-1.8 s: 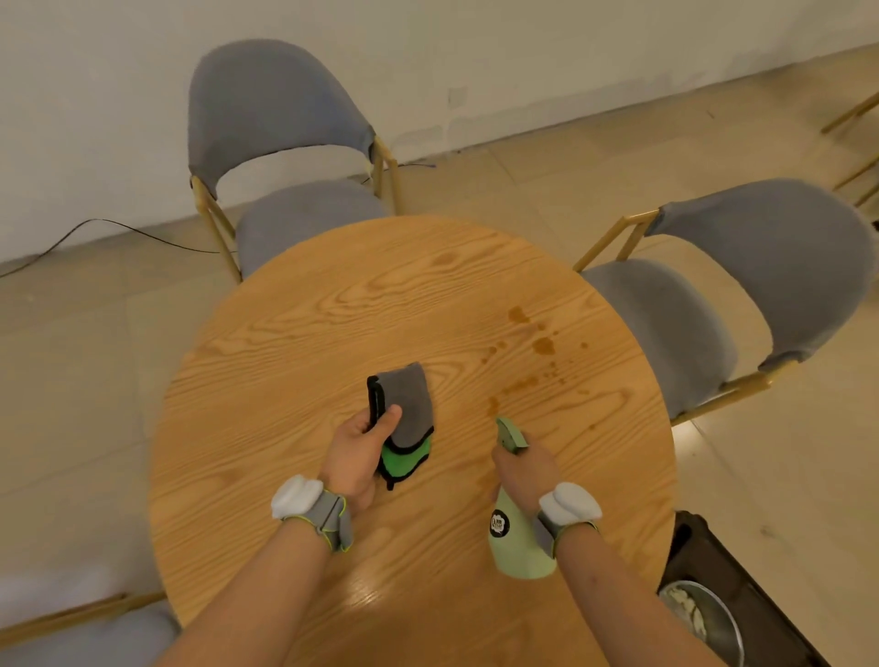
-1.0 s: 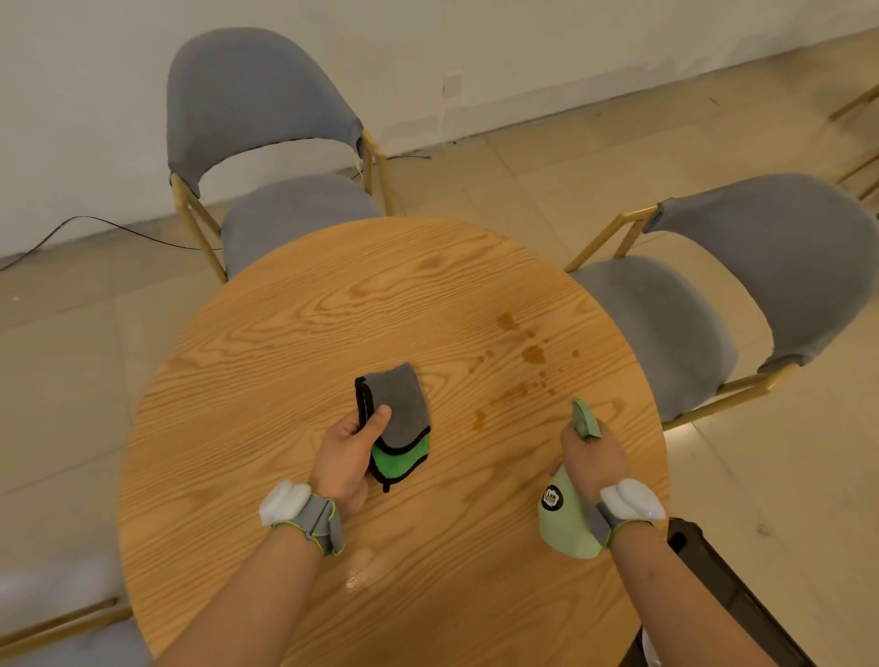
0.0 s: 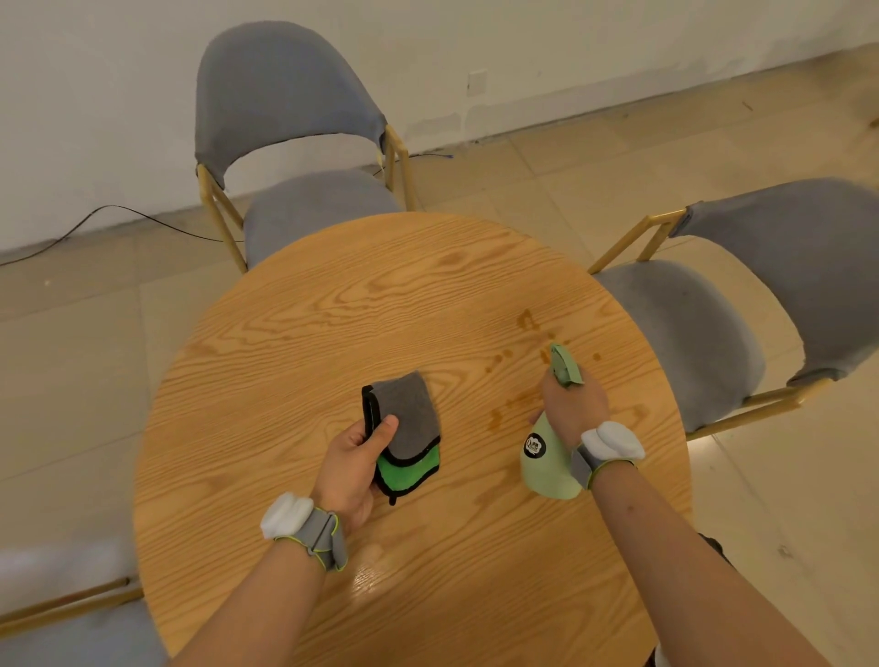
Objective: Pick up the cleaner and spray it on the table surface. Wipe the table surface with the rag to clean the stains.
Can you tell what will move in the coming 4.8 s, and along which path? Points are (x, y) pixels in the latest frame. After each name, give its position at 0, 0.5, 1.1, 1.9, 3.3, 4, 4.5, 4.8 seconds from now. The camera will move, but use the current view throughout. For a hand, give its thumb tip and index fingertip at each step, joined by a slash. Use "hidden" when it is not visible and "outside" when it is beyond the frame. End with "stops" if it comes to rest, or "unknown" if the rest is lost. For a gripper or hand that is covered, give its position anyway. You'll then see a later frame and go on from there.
light green spray bottle: (548, 447) (567, 472) (588, 506) (594, 568) outside outside outside outside
grey and green rag: (405, 432) (408, 440) (427, 451) (476, 464) outside outside outside outside
left hand: (392, 418)/(403, 415) (398, 427)/(408, 422) (416, 436)/(427, 430) (466, 446)/(477, 441) outside outside outside outside
right hand: (552, 374)/(546, 384) (576, 403)/(572, 418) (597, 438)/(591, 447) (600, 484)/(597, 474) outside outside outside outside

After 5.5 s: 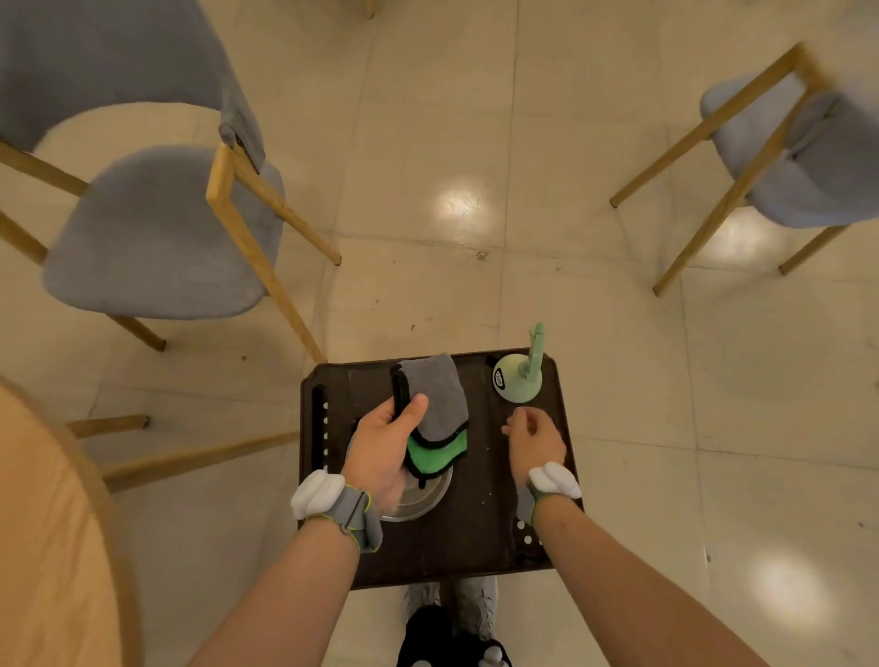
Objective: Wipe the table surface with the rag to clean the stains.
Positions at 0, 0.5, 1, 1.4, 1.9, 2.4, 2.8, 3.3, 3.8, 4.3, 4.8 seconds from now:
grey and green rag: (433, 414) (288, 486) outside outside outside outside outside outside outside outside outside
left hand: (422, 400)/(430, 388) (232, 470)/(265, 456) outside outside outside outside outside outside outside outside outside
right hand: (517, 411)/(511, 414) (334, 415)/(282, 450) outside outside outside outside outside outside outside outside outside

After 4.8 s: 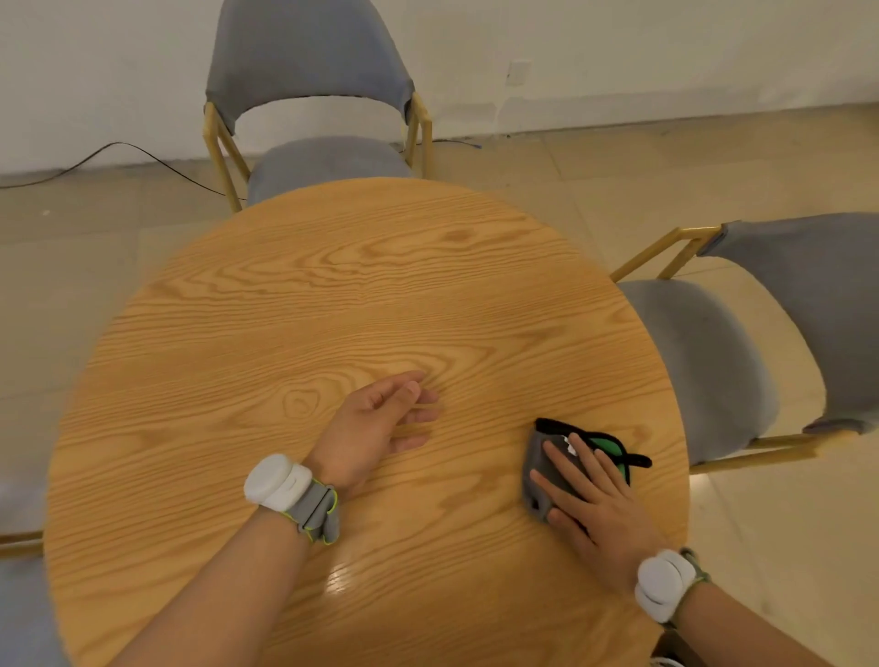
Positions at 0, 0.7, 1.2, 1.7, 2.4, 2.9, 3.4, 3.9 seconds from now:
grey and green rag: (574, 466) (565, 340) (514, 421) (603, 447) (561, 337) (506, 402) (604, 453) (628, 377)
left hand: (413, 385)/(425, 377) (392, 396)/(405, 387) (408, 384)/(424, 378) (444, 395)/(458, 392) (416, 396)/(416, 375) (445, 412)/(436, 394) (469, 422)/(463, 401) (430, 430)/(431, 403)
right hand: (552, 506)/(534, 467) (531, 337)/(548, 312) (483, 455)/(476, 415) (571, 471)/(566, 431) (523, 337)/(533, 310) (470, 431)/(468, 395) (568, 482)/(565, 439) (584, 384)/(597, 355)

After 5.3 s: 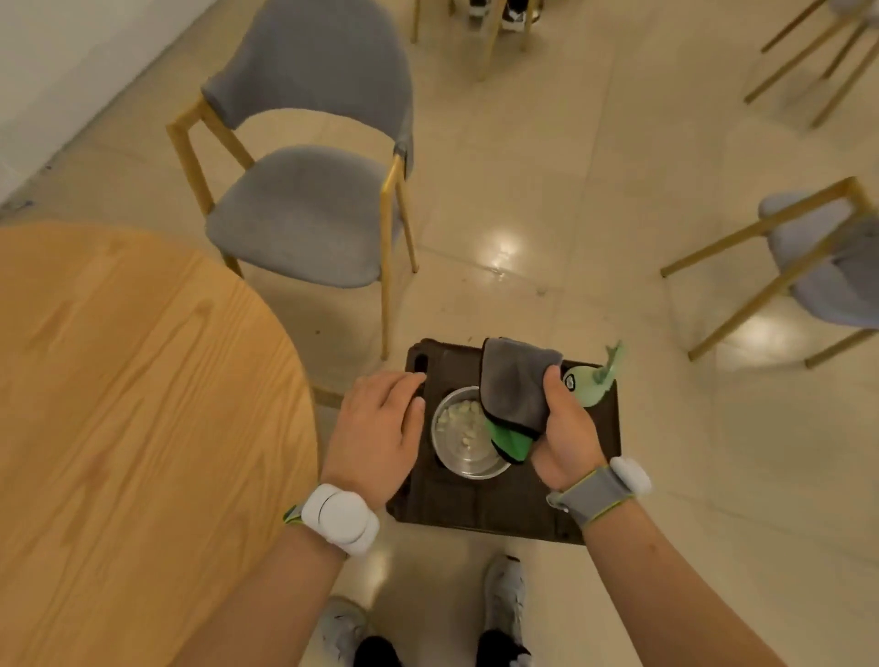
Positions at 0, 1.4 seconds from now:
grey and green rag: (519, 393) (576, 444)
left hand: (415, 399)/(416, 379) (511, 404)/(509, 394)
right hand: (550, 371)/(523, 367) (554, 415)/(569, 415)

